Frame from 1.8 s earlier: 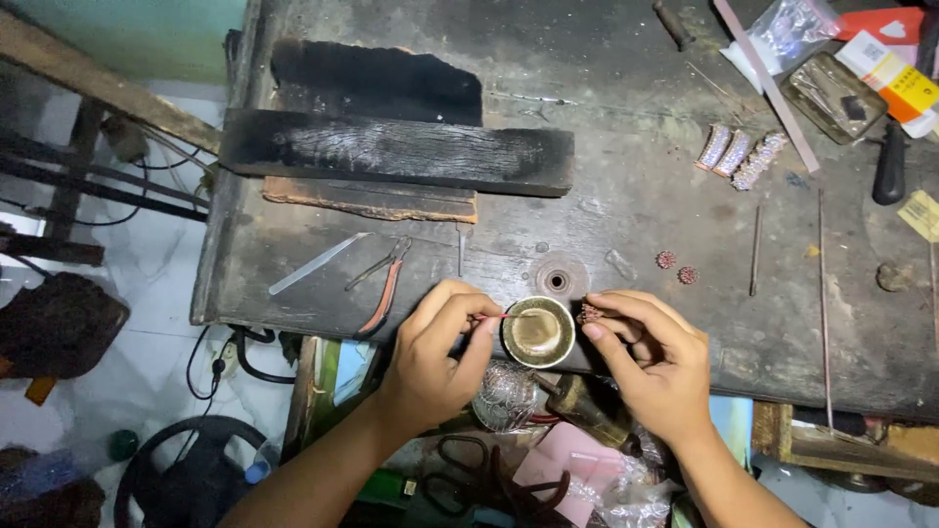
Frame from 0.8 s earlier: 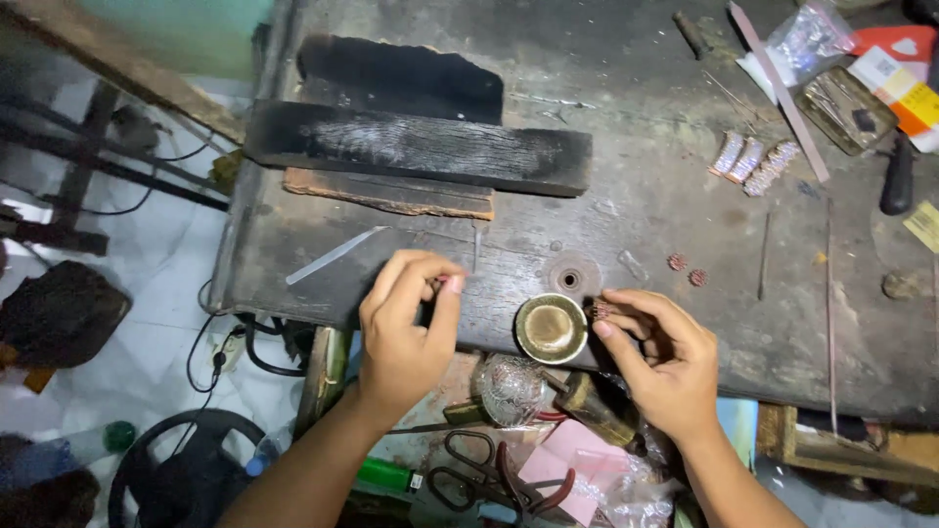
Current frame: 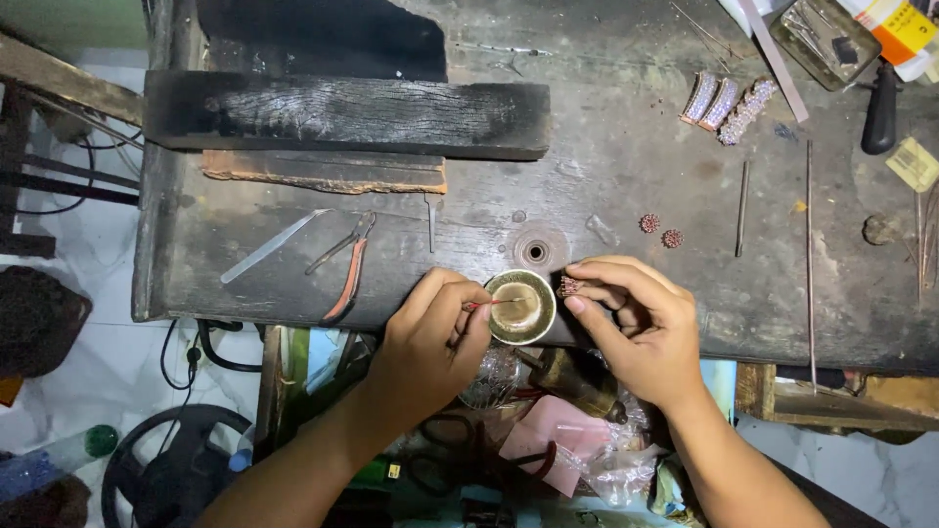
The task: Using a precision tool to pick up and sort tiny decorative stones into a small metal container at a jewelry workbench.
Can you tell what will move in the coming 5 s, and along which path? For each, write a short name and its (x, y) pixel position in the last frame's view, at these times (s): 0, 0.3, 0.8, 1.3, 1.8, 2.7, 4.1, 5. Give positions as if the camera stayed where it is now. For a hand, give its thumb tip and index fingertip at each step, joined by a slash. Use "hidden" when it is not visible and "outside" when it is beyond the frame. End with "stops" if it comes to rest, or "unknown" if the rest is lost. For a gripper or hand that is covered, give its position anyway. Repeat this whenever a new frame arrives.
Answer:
small copper cluster jewelry setting: (569, 286) (568, 289) (567, 291) (564, 292) (562, 296) (557, 309) stops
right hand: (570, 296)/(572, 274) (570, 293)/(572, 276) (568, 296)/(570, 279) (566, 297)/(569, 280) (563, 302)/(563, 287) (555, 313)/(554, 300) stops

